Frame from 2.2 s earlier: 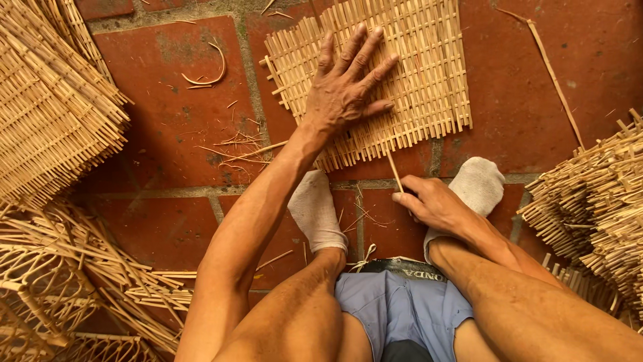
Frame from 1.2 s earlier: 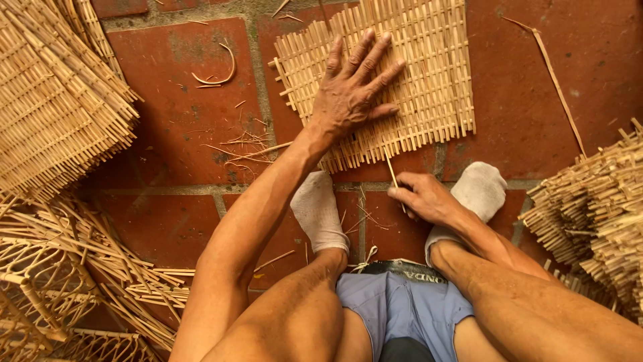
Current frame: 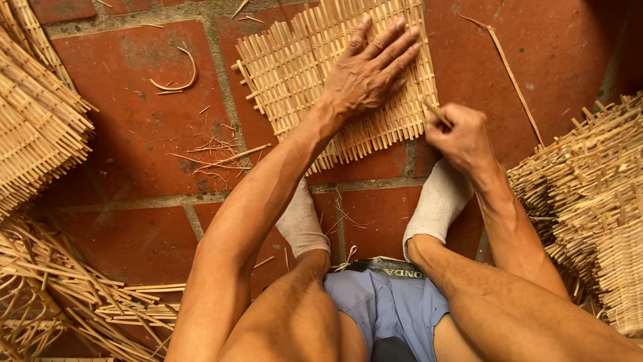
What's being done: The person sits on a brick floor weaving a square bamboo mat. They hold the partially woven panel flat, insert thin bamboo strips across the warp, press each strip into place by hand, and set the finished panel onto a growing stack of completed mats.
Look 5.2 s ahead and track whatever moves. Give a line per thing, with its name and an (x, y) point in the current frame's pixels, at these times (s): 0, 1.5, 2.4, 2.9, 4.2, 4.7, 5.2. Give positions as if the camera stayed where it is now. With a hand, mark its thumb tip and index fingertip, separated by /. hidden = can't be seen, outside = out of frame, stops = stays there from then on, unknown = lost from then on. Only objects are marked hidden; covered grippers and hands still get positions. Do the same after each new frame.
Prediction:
woven bamboo mat with short side ends: (337, 80) (366, 70) (359, 65) (344, 62) (621, 207) stops
woven bamboo mat with long protruding strips: (32, 126) (32, 126) (32, 126) (32, 126) (32, 126) (32, 126) outside
flat bamboo stick tool: (438, 116) (331, 131) (341, 153) (437, 119) outside hidden hidden
left hand: (409, 87)/(418, 41) (344, 76)/(334, 30) (343, 79)/(332, 31) (355, 162)/(330, 101) (297, 190)/(285, 172) (80, 157)/(51, 153) outside
right hand: (432, 120)/(435, 125) (348, 134)/(355, 137) (347, 147)/(359, 147) (426, 114)/(419, 114) outside (536, 165)/(542, 151) unknown

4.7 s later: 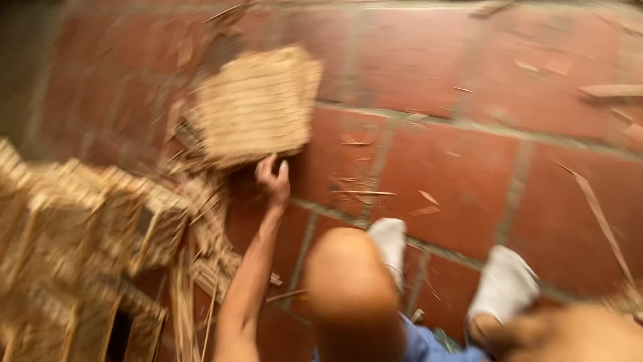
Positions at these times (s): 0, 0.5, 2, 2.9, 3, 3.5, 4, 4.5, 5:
woven bamboo mat with long protruding strips: (253, 109) (257, 108) (415, 162) (455, 205) (453, 205) (458, 208) (462, 206) (466, 207) (468, 209)
flat bamboo stick tool: hidden hidden (552, 238) (559, 225) (568, 231) (559, 230) (534, 149) (501, 151) (467, 142)
left hand: (284, 162)/(275, 154) (215, 130)/(209, 133) (403, 199)/(397, 191) (397, 202)/(396, 183) (397, 204)/(396, 183) (396, 206)/(394, 187) (463, 234)/(463, 197) (477, 250)/(482, 213) (477, 248)/(483, 214)

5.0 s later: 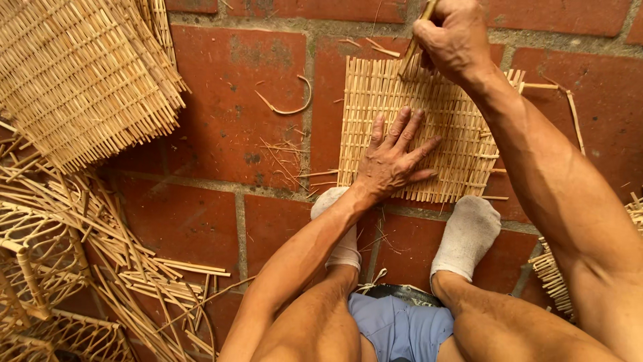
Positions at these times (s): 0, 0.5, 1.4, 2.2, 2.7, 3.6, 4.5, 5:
woven bamboo mat with long protruding strips: (422, 131) (422, 131) (412, 133) (410, 135) (416, 130) (425, 129) (411, 134) (408, 134)
flat bamboo stick tool: (417, 40) (452, 37) (480, 52) (503, 54) (464, 41) (463, 50) (518, 129) (520, 101)
left hand: (435, 176)/(440, 134) (439, 177)/(441, 136) (453, 190)/(464, 144) (470, 200)/(484, 148) (434, 179)/(437, 138) (436, 175)/(430, 129) (443, 124)/(454, 81) (461, 158)/(480, 108)
right hand: (422, 14)/(424, 37) (471, 12)/(469, 34) (493, 29)/(491, 40) (516, 34)/(515, 45) (462, 63)/(463, 75) (450, 68)/(444, 80) (514, 131)/(511, 130) (513, 105)/(511, 116)

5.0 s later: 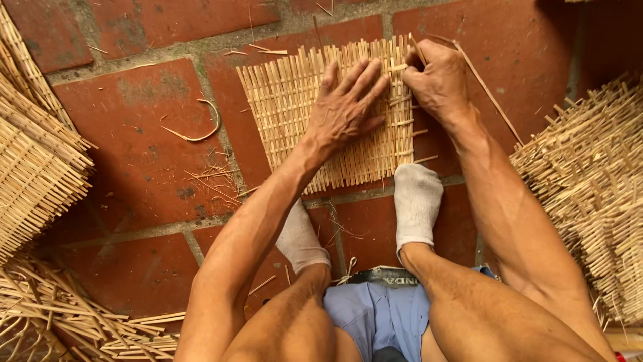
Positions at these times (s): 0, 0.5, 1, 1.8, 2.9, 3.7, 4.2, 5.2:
woven bamboo mat with long protruding strips: (332, 114) (330, 112) (334, 111) (326, 109) (329, 109) (329, 108) (334, 106) (342, 104)
flat bamboo stick tool: (417, 51) (443, 67) (386, 113) (386, 120) (387, 144) (449, 129) (379, 165) (352, 155)
left hand: (387, 121)/(386, 69) (390, 101)/(392, 59) (392, 98)/(392, 62) (381, 128)/(384, 69) (394, 154)/(378, 70) (368, 119)/(384, 99) (333, 145)/(325, 106) (341, 139)/(338, 109)
right hand: (413, 57)/(414, 68) (427, 66)/(429, 73) (409, 94)/(421, 96) (415, 118)/(408, 121) (410, 146)/(402, 144) (437, 131)/(431, 135) (373, 168)/(369, 159) (348, 158)/(360, 166)

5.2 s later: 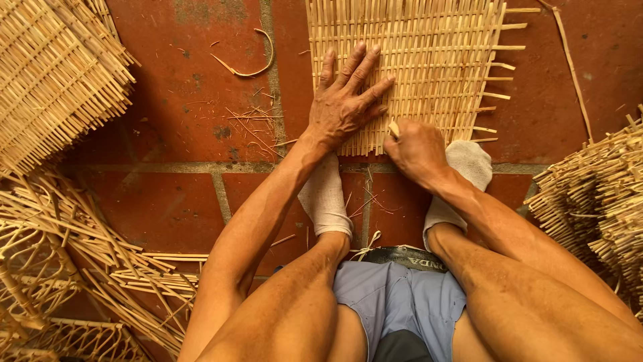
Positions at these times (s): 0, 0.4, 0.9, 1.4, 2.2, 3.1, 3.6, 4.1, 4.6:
woven bamboo mat with long protruding strips: (400, 70) (403, 72) (398, 73) (400, 73) (406, 69) (408, 72) (410, 72) stops
flat bamboo stick tool: (395, 131) (391, 174) (433, 138) (433, 141) (414, 138) (415, 134) (389, 144) (380, 146) (373, 142)
left hand: (388, 110)/(393, 76) (396, 154)/(385, 85) (404, 111)/(404, 60) (398, 109)/(404, 67) (391, 107)/(408, 68) (376, 141)/(411, 66) (385, 133)/(413, 64) (381, 135)/(413, 66) (383, 127)/(410, 68)
right hand: (390, 134)/(401, 144) (404, 150)/(405, 152) (422, 137)/(416, 138) (416, 138)/(416, 139) (394, 139)/(396, 141) (397, 130)/(399, 135) (373, 146)/(377, 144) (363, 146)/(368, 145) (355, 145)/(360, 143)

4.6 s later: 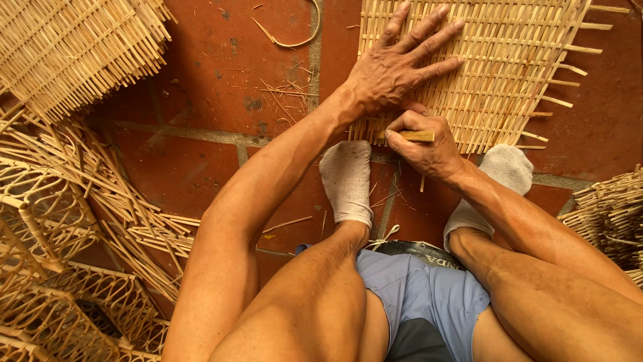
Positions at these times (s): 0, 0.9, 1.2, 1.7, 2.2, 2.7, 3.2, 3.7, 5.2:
woven bamboo mat with long protruding strips: (462, 67) (444, 72) (442, 71) (435, 70) (433, 72) (436, 57) (426, 52) (428, 53) (437, 60)
flat bamboo stick tool: (408, 136) (472, 155) (479, 149) (496, 161) (508, 154) (543, 171) (505, 152) (505, 141) (462, 148)
left hand: (419, 119)/(463, 59) (469, 117)/(494, 53) (464, 123)/(489, 59) (482, 129)/(513, 70) (480, 129)/(513, 72) (482, 101)/(508, 51) (493, 74)/(520, 25) (500, 78)/(526, 30) (461, 87)/(469, 27)
right hand: (389, 136)/(394, 135) (453, 151)/(460, 152) (465, 141)/(467, 145) (477, 155)/(482, 156) (489, 144)/(490, 149) (518, 197)/(532, 171) (507, 170)/(512, 167) (507, 161)/(513, 169) (466, 163)/(480, 171)

